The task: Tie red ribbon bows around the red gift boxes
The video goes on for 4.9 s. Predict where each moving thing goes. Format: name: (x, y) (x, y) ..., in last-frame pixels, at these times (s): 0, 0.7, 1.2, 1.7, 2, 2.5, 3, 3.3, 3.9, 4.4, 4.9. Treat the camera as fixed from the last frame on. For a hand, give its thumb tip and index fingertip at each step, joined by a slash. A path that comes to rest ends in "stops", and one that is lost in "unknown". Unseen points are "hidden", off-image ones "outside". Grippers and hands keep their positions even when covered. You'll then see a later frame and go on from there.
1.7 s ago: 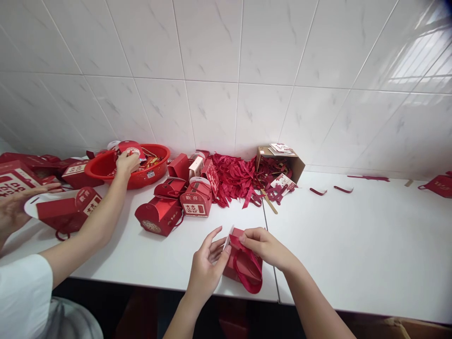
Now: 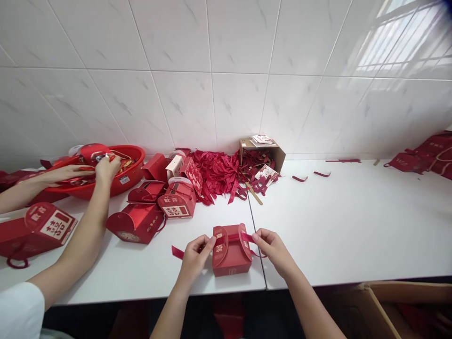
red satin ribbon: (231, 238) (228, 236) (229, 234) (230, 235) (229, 240) (228, 241) (229, 213) (228, 228) (226, 224) (226, 220) (234, 239)
left hand: (215, 236)/(208, 252) (201, 254)/(208, 259) (182, 233)/(185, 226) (182, 216)/(179, 208) (199, 201)/(199, 192) (202, 198)/(205, 191) (228, 220)/(213, 188) (221, 221)/(221, 197) (219, 214)/(218, 202) (217, 217)/(220, 206) (165, 243)/(169, 240)
right hand: (251, 233)/(257, 245) (262, 240)/(262, 255) (281, 223)/(276, 222) (286, 206)/(282, 202) (263, 193)/(261, 193) (269, 190)/(266, 195) (229, 221)/(224, 221) (240, 220)/(229, 224) (244, 220)/(227, 222) (245, 219)/(230, 220) (291, 232)/(289, 235)

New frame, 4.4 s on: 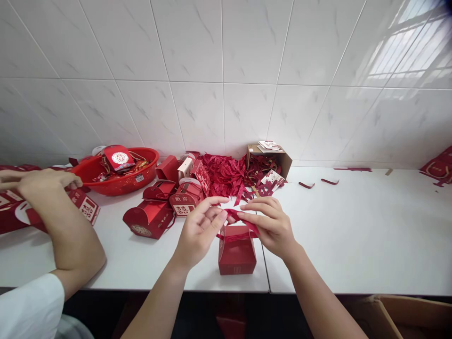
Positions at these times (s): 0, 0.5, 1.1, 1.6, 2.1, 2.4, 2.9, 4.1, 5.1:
red satin ribbon: (234, 217) (239, 238) (240, 237) (240, 236) (239, 239) (241, 245) (237, 241) (234, 243) (234, 250)
left hand: (226, 213)/(229, 204) (176, 237)/(179, 235) (229, 233)/(226, 231) (231, 233)/(224, 234) (217, 239)/(217, 242) (233, 256)/(231, 269) (228, 246)/(242, 238) (217, 241)/(219, 245) (214, 248)/(214, 252)
right hand: (252, 217)/(237, 217) (296, 236)/(294, 239) (254, 233)/(254, 227) (253, 231)/(257, 235) (265, 240)/(270, 251) (259, 234)/(259, 242) (236, 245)/(232, 249) (257, 239)/(254, 232) (262, 247)/(253, 223)

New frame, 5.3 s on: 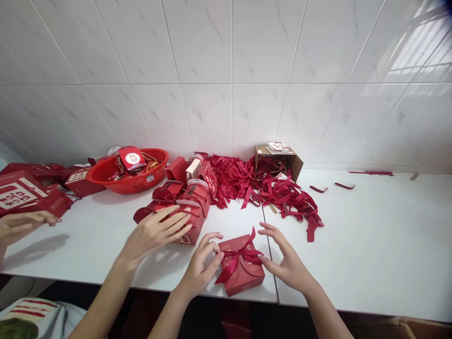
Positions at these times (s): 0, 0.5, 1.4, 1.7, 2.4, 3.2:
small red gift box: (241, 265) (261, 253) (390, 196) stops
red satin ribbon: (239, 254) (260, 241) (401, 185) stops
red satin ribbon: hidden hidden hidden (318, 237) (328, 243) hidden
left hand: (219, 252)/(219, 259) (214, 251)/(209, 232) (216, 252)/(215, 243) (216, 250)/(214, 242) stops
right hand: (263, 262)/(257, 233) (276, 270)/(279, 226) (311, 239)/(309, 235) (319, 242)/(320, 236) (332, 242)/(329, 242) unknown

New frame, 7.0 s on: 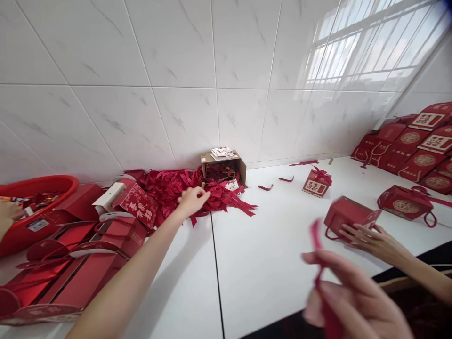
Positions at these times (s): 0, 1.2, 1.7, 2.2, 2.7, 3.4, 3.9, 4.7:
red gift box with cord handle: hidden (84, 291) (84, 291) (84, 291) (141, 281) (159, 287) (157, 287) (161, 283)
red satin ribbon: hidden (195, 314) (201, 302) (239, 318) (230, 311) (202, 306) (199, 305) (196, 336)
bunch of loose red ribbons: (222, 197) (210, 204) stops
left hand: (213, 194)/(211, 198) (195, 322)/(203, 327) (195, 313)/(203, 289) (162, 290)/(151, 274) (169, 277)/(177, 264) (186, 296)/(196, 282) (185, 294)/(193, 274) (184, 295)/(196, 271)

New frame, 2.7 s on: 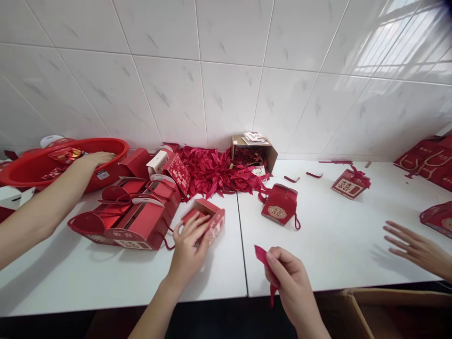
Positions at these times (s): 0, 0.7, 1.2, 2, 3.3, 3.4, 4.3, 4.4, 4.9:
red gift box with cord handle: (204, 222) (215, 231) (215, 229) (212, 230) (204, 252) (204, 252) (206, 254) (207, 254) (215, 258)
red satin ribbon: (267, 266) (240, 257) (239, 256) (261, 266) (221, 250) (221, 251) (221, 253) (220, 250) (198, 229)
left hand: (208, 232)/(213, 224) (223, 249)/(230, 240) (225, 246)/(230, 233) (223, 247)/(231, 232) (194, 237)/(192, 232) (194, 238)/(192, 233) (194, 232)/(195, 229) (198, 225)/(200, 233) (117, 199)/(121, 199)
right hand: (266, 255)/(269, 273) (241, 241)/(240, 258) (235, 238)/(232, 251) (361, 304)/(338, 315) (215, 228)/(215, 238) (215, 227)/(215, 237) (211, 229)/(213, 241) (209, 232)/(212, 243) (254, 235)/(251, 246)

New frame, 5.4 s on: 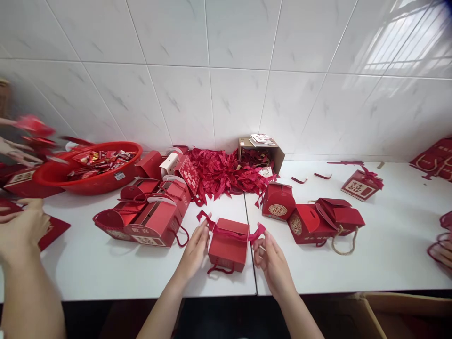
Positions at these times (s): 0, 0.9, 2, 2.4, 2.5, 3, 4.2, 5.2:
red gift box with cord handle: (229, 245) (229, 245) (229, 245) (229, 245) (229, 245) (233, 246) (233, 258) (236, 271)
red satin ribbon: (230, 233) (234, 228) (243, 192) (231, 214) (228, 213) (236, 232) (231, 247) (235, 260)
left hand: (209, 226)/(213, 220) (214, 197)/(213, 197) (239, 200)/(239, 212) (228, 194)/(231, 205) (225, 194)/(229, 203) (184, 249)/(184, 237) (230, 253)/(235, 252) (217, 273)/(209, 298)
right hand: (266, 233)/(256, 244) (272, 198)/(266, 195) (246, 196)/(244, 191) (251, 213)/(231, 217) (251, 214)/(230, 217) (297, 232)/(291, 231) (242, 250)/(234, 235) (261, 245)/(273, 268)

